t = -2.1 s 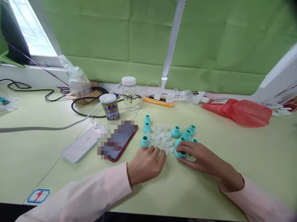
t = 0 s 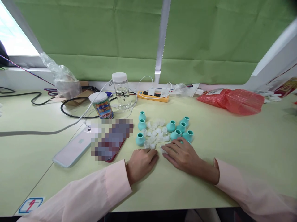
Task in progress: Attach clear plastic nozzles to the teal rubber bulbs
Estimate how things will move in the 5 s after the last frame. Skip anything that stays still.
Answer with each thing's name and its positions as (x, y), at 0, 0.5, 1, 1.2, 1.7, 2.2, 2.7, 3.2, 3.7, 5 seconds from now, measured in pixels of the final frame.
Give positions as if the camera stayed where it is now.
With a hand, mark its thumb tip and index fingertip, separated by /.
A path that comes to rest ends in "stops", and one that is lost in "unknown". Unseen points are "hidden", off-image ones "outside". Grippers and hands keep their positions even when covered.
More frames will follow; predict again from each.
clear plastic nozzle tube: (164, 150) (166, 155) (171, 179) (166, 184) (161, 156) (160, 160) (159, 155) stops
left hand: (156, 155)/(155, 156) (145, 156)/(149, 158) (155, 159)/(158, 158) (153, 157)/(156, 156) (154, 154)/(155, 154) (157, 157)/(160, 155) (157, 157)/(162, 150) (156, 161)/(162, 151) stops
right hand: (165, 154)/(162, 149) (172, 157)/(167, 156) (175, 181)/(171, 182) (169, 188)/(162, 185) (159, 161)/(161, 157) (159, 166)/(159, 161) (159, 161)/(157, 153) (159, 162)/(158, 154) stops

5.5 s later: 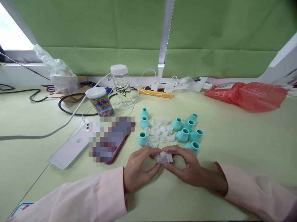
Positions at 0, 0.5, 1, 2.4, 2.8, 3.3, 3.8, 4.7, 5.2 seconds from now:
teal rubber bulb: (193, 147) (193, 147) (193, 147) (193, 147) (193, 147) (193, 147) (193, 147) (189, 161) (184, 163)
left hand: (161, 162)/(163, 153) (161, 162)/(165, 153) (162, 163)/(165, 154) (162, 163)/(168, 157) (161, 165)/(167, 155) (163, 167)/(168, 153) (161, 164)/(165, 153) (160, 163)/(165, 154) (164, 166)/(167, 158)
right hand: (164, 165)/(163, 152) (164, 164)/(163, 153) (165, 165)/(164, 154) (165, 165)/(165, 157) (165, 164)/(163, 156) (165, 167)/(163, 157) (176, 172)/(179, 157) (190, 166)/(183, 153) (178, 166)/(177, 157)

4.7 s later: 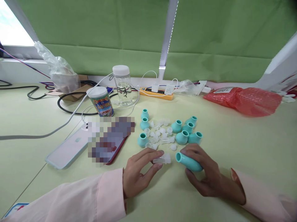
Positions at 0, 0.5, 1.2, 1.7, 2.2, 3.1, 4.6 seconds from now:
teal rubber bulb: (189, 163) (184, 165) (180, 164) (180, 166) (179, 167) (150, 169) (152, 176)
clear plastic nozzle tube: (162, 159) (164, 162) (165, 164) (165, 165) (160, 159) (161, 163) (163, 170)
translucent white nozzle tip: (173, 147) (173, 147) (173, 147) (173, 147) (173, 147) (179, 150) (173, 168)
left hand: (160, 165)/(165, 155) (164, 168)/(168, 160) (162, 171)/(170, 161) (162, 172)/(171, 165) (162, 164)/(163, 161) (163, 168)/(163, 162) (166, 176)/(171, 165)
right hand: (189, 168)/(183, 155) (178, 168)/(177, 159) (173, 168)/(171, 160) (171, 173)/(170, 163) (174, 177)/(175, 159) (180, 153)/(179, 149) (175, 172)/(174, 171)

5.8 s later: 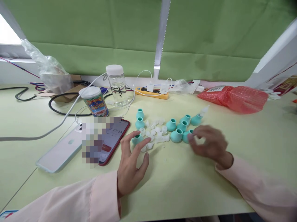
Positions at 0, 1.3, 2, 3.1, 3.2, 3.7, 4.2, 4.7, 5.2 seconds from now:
teal rubber bulb: (137, 140) (137, 140) (139, 139) (143, 163) (143, 163) (145, 166) (147, 168) (149, 167) (149, 168)
clear plastic nozzle tube: (144, 148) (144, 148) (144, 148) (159, 158) (158, 159) (159, 163) (159, 164) (160, 164) (160, 162)
translucent white nozzle tip: (150, 146) (154, 151) (157, 151) hidden hidden (159, 151) stops
left hand: (145, 153)/(151, 141) (145, 150)/(148, 140) (139, 144)/(143, 132) (156, 165)/(153, 163) (155, 166)/(152, 164) (157, 168)/(154, 164) (156, 168)/(154, 163) (159, 169)/(153, 162) (158, 170)/(155, 160)
right hand: (188, 134)/(190, 136) (158, 155)/(155, 153) (158, 154)/(154, 148) (161, 165)/(156, 154) (160, 165)/(156, 156) (161, 167)/(155, 163) (158, 169)/(155, 163) (158, 169)/(156, 163) (159, 163)/(155, 160)

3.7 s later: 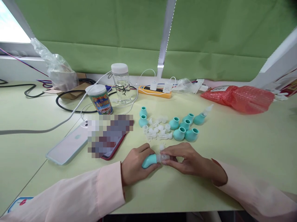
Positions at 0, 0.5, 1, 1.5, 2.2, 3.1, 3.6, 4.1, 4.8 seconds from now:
teal rubber bulb: (149, 162) (150, 163) (153, 162) (152, 163) (145, 156) (146, 163) (141, 149) (147, 162) (148, 170)
clear plastic nozzle tube: (163, 158) (163, 159) (163, 159) (163, 157) (158, 150) (158, 159) (152, 144) (156, 146) (158, 153)
translucent white nozzle tip: (162, 147) (162, 147) (162, 147) (162, 147) (166, 147) (166, 158) (160, 140) (159, 140) (162, 147)
left hand: (160, 163)/(157, 160) (159, 164)/(157, 159) (162, 165)/(156, 159) (161, 165)/(158, 156) (155, 158)/(155, 152) (158, 164)/(159, 160) (156, 152)/(147, 141) (154, 143)/(157, 145) (159, 150)/(161, 156)
right hand: (164, 163)/(158, 158) (161, 164)/(158, 159) (161, 164)/(159, 159) (162, 158)/(158, 156) (166, 150)/(163, 144) (169, 163)/(161, 159) (168, 158)/(163, 144) (168, 151)/(167, 152) (165, 158)/(159, 158)

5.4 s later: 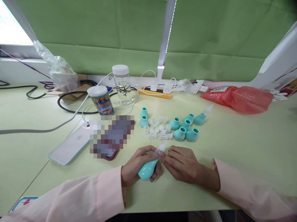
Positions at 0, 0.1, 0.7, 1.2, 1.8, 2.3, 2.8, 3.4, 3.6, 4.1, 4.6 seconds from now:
teal rubber bulb: (148, 170) (147, 169) (150, 177) (149, 174) (225, 133) (201, 125) stops
clear plastic nozzle tube: (159, 154) (158, 154) (162, 159) (161, 159) (236, 121) (206, 117) (207, 119) stops
translucent white nozzle tip: (163, 147) (163, 147) (167, 153) (167, 153) (243, 113) (209, 112) (212, 116) stops
clear plastic nozzle tube: (166, 136) (166, 136) (166, 136) (166, 136) (166, 136) (166, 136) (166, 136) (161, 138) (160, 144) (155, 150) (157, 152)
left hand: (160, 153)/(161, 158) (161, 157)/(161, 158) (164, 160)/(166, 166) (160, 152)/(166, 167) (164, 159)/(167, 161) (165, 163)/(166, 165) (157, 154)/(160, 155) (158, 152)/(158, 150) (157, 151)/(157, 145) (157, 152)/(156, 148) (159, 154)/(158, 149)
right hand: (164, 159)/(163, 160) (165, 161)/(163, 162) (166, 157)/(160, 151) (167, 152)/(161, 154) (239, 109)/(237, 117) (210, 110)/(213, 114) (168, 143)/(165, 133) (167, 143)/(158, 138) (166, 148)/(159, 146) (166, 146)/(163, 144) (164, 153)/(161, 152)

